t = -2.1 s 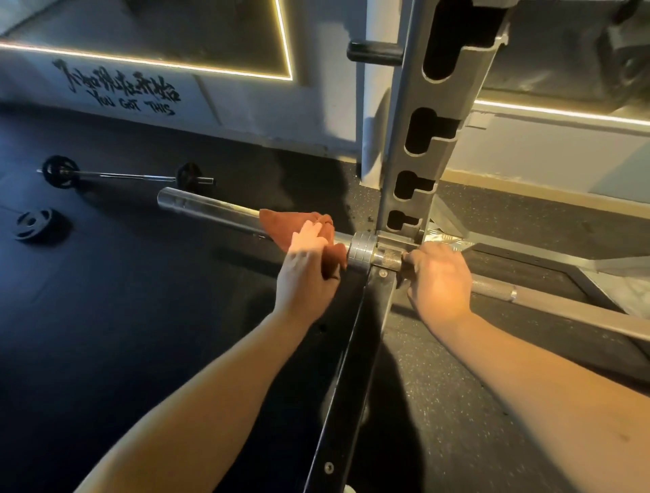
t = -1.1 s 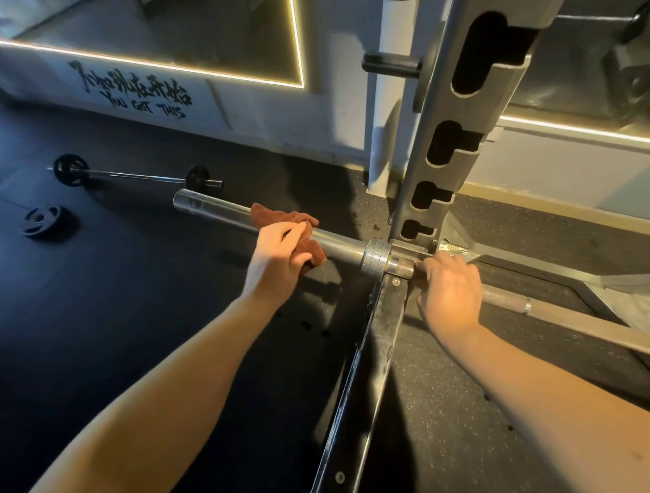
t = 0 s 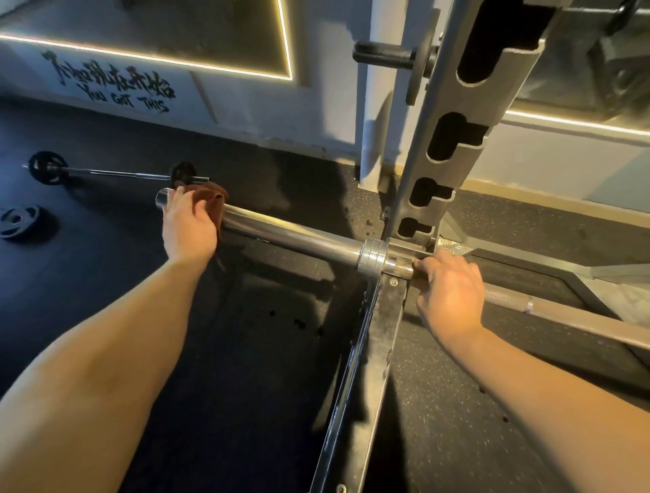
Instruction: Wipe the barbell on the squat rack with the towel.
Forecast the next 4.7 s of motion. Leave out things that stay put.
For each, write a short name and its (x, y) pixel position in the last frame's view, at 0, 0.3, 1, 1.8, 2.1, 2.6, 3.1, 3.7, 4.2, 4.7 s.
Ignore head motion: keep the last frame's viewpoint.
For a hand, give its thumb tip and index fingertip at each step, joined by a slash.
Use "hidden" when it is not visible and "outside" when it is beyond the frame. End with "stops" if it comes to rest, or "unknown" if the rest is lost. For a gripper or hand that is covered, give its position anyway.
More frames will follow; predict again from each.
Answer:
reddish-brown towel: (205, 201) (260, 217) (176, 198) (282, 232) (291, 237) (313, 242) (321, 241) (317, 239) (198, 203) (287, 227)
long steel barbell: (626, 332) (626, 332) (626, 332) (626, 332) outside (552, 320) (591, 330) stops
left hand: (200, 201)/(197, 193) (268, 231)/(281, 222) (177, 216)/(170, 197) (284, 264)/(282, 246) (289, 263)/(289, 244) (308, 257)/(323, 231) (306, 258)/(299, 230) (307, 269)/(303, 261) (196, 218)/(188, 198) (246, 245)/(247, 226)
right hand: (429, 295)/(421, 272) (430, 292)/(421, 269) (431, 289)/(421, 270) (439, 302)/(439, 267) (448, 297)/(454, 281) (451, 293)/(453, 295) (374, 283)/(381, 250) (375, 267)/(380, 238) stops

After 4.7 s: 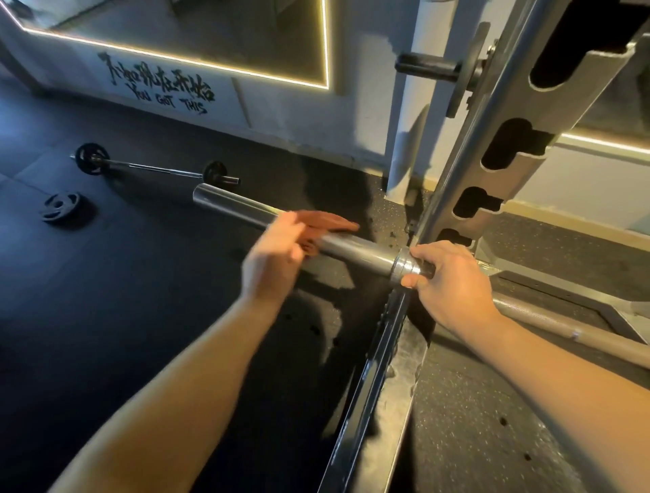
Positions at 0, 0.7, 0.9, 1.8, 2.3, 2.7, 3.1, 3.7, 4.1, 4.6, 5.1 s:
reddish-brown towel: (319, 228) (359, 253) (362, 262) (377, 263) (372, 263) (312, 247) (265, 225) (425, 303) (417, 289) (373, 292) (363, 275)
long steel barbell: (634, 353) (634, 353) outside (583, 343) outside stops
left hand: (278, 243)/(280, 223) (340, 270)/(351, 246) (344, 284)/(351, 262) (379, 278)/(374, 255) (367, 293)/(364, 287) (287, 262)/(291, 242) (259, 246)/(264, 232) (421, 331)/(421, 323) (400, 322)/(402, 303) (334, 287)/(340, 277) (356, 279)/(354, 268)
right hand: (408, 275)/(414, 246) (473, 325)/(486, 280) (481, 341)/(501, 318) (492, 310)/(495, 324) (428, 303)/(446, 257) (396, 306)/(408, 274) (393, 303)/(404, 269) (461, 337)/(456, 298) (468, 334)/(459, 303) (463, 341)/(458, 302) (432, 326)/(431, 291)

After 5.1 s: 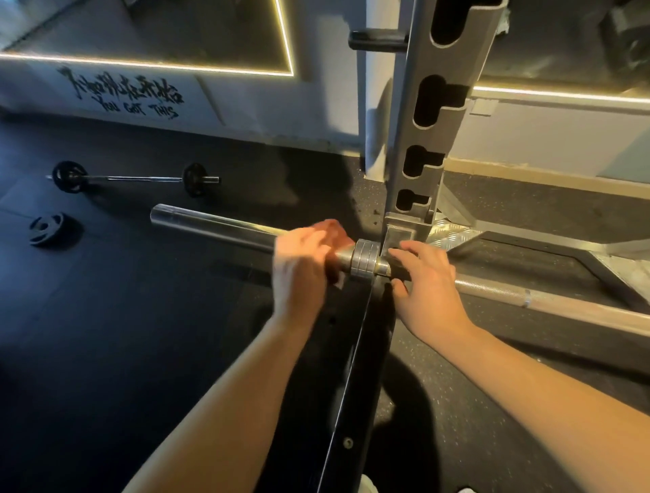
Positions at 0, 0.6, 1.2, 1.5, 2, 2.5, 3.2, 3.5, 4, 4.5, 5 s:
reddish-brown towel: (329, 243) (248, 232) (242, 231) (180, 202) (336, 294) (407, 381) outside hidden hidden hidden hidden
left hand: (322, 247)/(321, 237) (242, 243)/(237, 231) (243, 254)/(238, 243) (184, 213)/(188, 204) (328, 277)/(338, 274) (387, 356)/(405, 340) outside unknown
right hand: (398, 280)/(393, 249) (399, 279)/(393, 251) (384, 264)/(370, 237) (377, 264)/(359, 239) (387, 281)/(375, 268) (435, 381)/(432, 370) outside unknown

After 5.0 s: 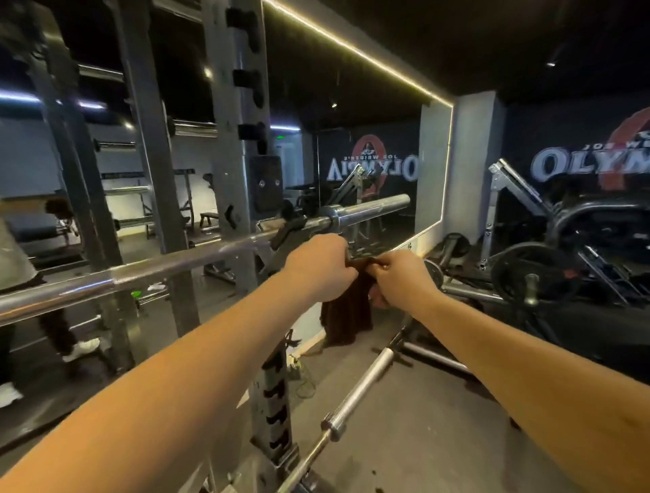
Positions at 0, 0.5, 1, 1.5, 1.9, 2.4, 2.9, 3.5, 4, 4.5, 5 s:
reddish-brown towel: (348, 301) (411, 239) (417, 225) (367, 215) (362, 216) (373, 210) (352, 219) (356, 235) (370, 219) (356, 222) (355, 220)
left hand: (356, 265)/(347, 264) (419, 209)/(416, 210) (377, 212)/(360, 199) (344, 217)/(335, 207) (348, 218)/(337, 203) (348, 218)/(338, 202) (350, 218)/(338, 201) (346, 213)/(341, 202) (352, 215)/(336, 207) (352, 223)/(335, 207) (351, 224)/(334, 207)
right hand: (370, 266)/(363, 269) (416, 208)/(411, 208) (421, 198)/(424, 196) (368, 207)/(367, 194) (372, 212)/(364, 195) (378, 217)/(372, 194) (355, 226)/(353, 200) (353, 211)/(345, 194) (374, 219)/(366, 200) (360, 224)/(352, 202) (354, 228)/(349, 203)

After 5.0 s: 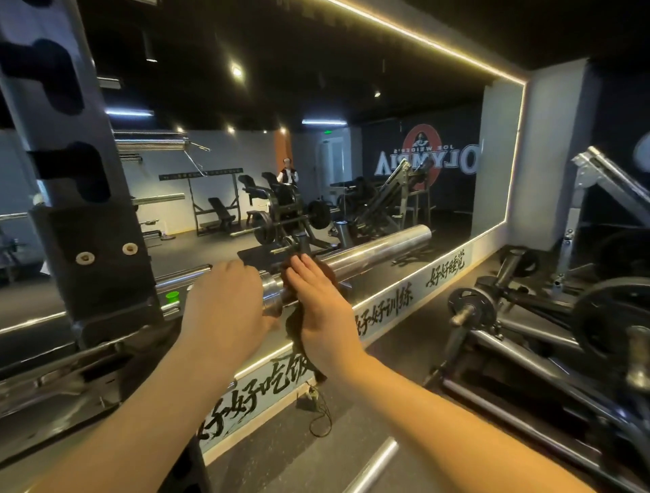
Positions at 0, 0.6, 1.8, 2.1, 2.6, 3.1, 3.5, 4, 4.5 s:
reddish-brown towel: (301, 297) (298, 300) (310, 289) (362, 268) (347, 273) (392, 269) (407, 262) stops
left hand: (285, 310)/(257, 278) (286, 309)/(258, 282) (285, 305)/(253, 295) (288, 294)/(265, 264) (293, 293)/(272, 271) (293, 293)/(272, 269) (295, 292)/(275, 266) (294, 291)/(272, 263) (295, 296)/(271, 270)
right hand: (300, 310)/(289, 268) (302, 309)/(292, 272) (310, 302)/(306, 264) (374, 272)/(363, 242) (352, 272)/(332, 248) (383, 250)/(367, 237) (407, 240)/(388, 230) (391, 242)/(376, 233) (397, 245)/(381, 231)

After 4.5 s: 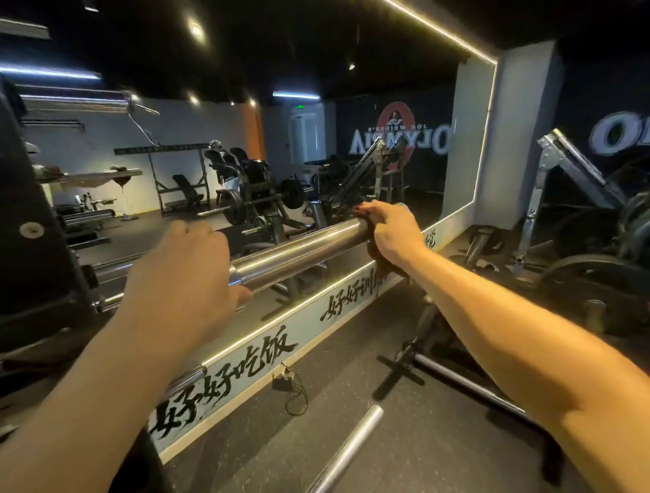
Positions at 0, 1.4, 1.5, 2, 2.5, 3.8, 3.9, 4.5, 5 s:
reddish-brown towel: (378, 244) (299, 274) (335, 262) (382, 237) (304, 278) (338, 260) (374, 240) (372, 241) (365, 242)
left hand: (257, 286)/(226, 255) (254, 283)/(228, 252) (256, 282)/(229, 254) (256, 279)/(231, 247) (248, 304)/(225, 252) (246, 295)/(218, 249) (246, 297)/(218, 251) (253, 294)/(228, 243) (247, 305)/(216, 266)
right hand: (372, 224)/(355, 208) (303, 271)/(291, 238) (335, 253)/(316, 227) (371, 223)/(357, 211) (301, 247)/(285, 218) (352, 250)/(334, 220) (380, 230)/(367, 208) (378, 228)/(364, 209) (366, 225)/(353, 214)

